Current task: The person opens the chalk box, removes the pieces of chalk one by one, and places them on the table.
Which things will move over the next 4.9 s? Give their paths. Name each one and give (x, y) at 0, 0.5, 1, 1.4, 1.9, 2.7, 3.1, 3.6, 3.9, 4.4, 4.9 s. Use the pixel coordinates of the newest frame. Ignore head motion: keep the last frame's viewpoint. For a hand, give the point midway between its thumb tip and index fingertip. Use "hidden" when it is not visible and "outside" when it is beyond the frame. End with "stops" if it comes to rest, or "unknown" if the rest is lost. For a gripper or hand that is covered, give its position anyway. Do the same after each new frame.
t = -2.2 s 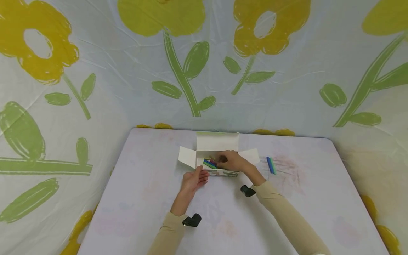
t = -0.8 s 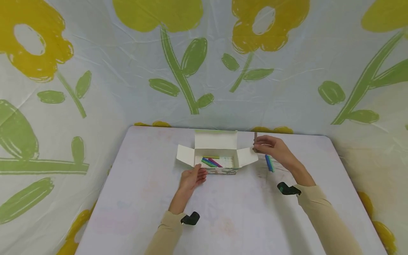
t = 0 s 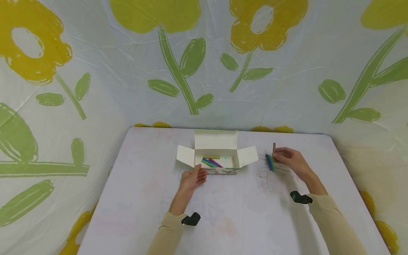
brown chalk stick: (274, 150) (274, 159) (275, 161) stops
right hand: (281, 153) (281, 161) (284, 160) (281, 152) (270, 142) (240, 146) (229, 153) (221, 161) (221, 163) stops

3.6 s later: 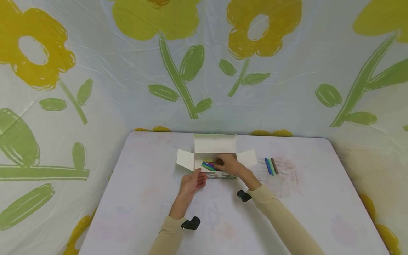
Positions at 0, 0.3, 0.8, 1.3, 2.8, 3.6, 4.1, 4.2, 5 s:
purple chalk stick: (212, 164) (212, 164) (211, 167) (210, 168) (243, 147) (268, 147) (276, 152) (278, 155) (278, 164)
right hand: (221, 165) (220, 167) (221, 169) (220, 169) (250, 149) (275, 149) (283, 153) (284, 155) (285, 164)

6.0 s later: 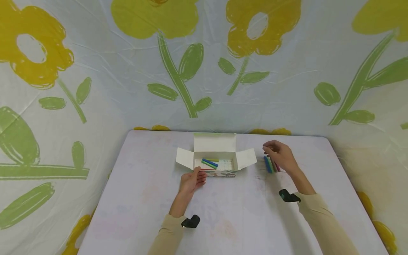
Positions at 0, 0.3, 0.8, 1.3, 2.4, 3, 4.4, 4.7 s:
blue chalk stick: (210, 163) (210, 163) (210, 163) (210, 163) (210, 163) (206, 166) (225, 152) (234, 147)
right hand: (271, 147) (263, 144) (246, 146) (230, 154) (216, 165) (215, 167) (234, 156) (241, 151)

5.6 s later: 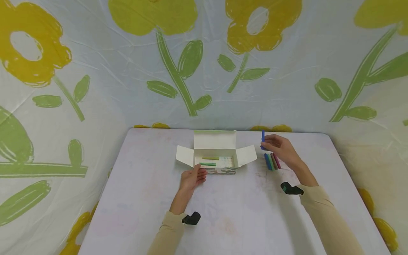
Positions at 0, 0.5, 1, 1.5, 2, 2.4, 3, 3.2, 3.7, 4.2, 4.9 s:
blue chalk stick: (263, 140) (264, 149) (260, 158) (259, 160) (261, 163) stops
right hand: (270, 142) (271, 152) (268, 161) (266, 162) (268, 149) (266, 140) (246, 142) (239, 146) (226, 154) (218, 162) (215, 165)

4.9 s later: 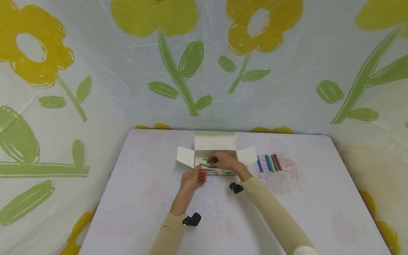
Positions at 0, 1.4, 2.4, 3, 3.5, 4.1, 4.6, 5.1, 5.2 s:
green chalk stick: (207, 165) (219, 157) (247, 145) (268, 148) (271, 166) (265, 177) stops
right hand: (215, 165) (226, 159) (255, 147) (275, 151) (279, 167) (274, 178) (275, 166) (270, 149) (267, 146)

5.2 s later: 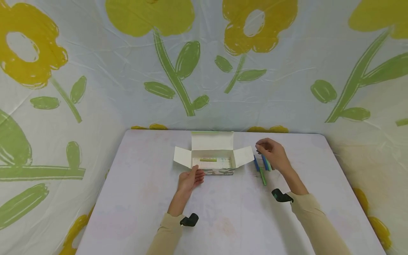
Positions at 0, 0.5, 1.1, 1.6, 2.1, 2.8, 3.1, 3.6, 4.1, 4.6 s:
red chalk stick: hidden hidden hidden hidden (206, 168) (208, 161) (214, 157) (228, 150) (247, 144) (265, 149)
right hand: (263, 146) (245, 143) (223, 154) (215, 164) (214, 167) (218, 164) (221, 160) (234, 153) (253, 147) (272, 150)

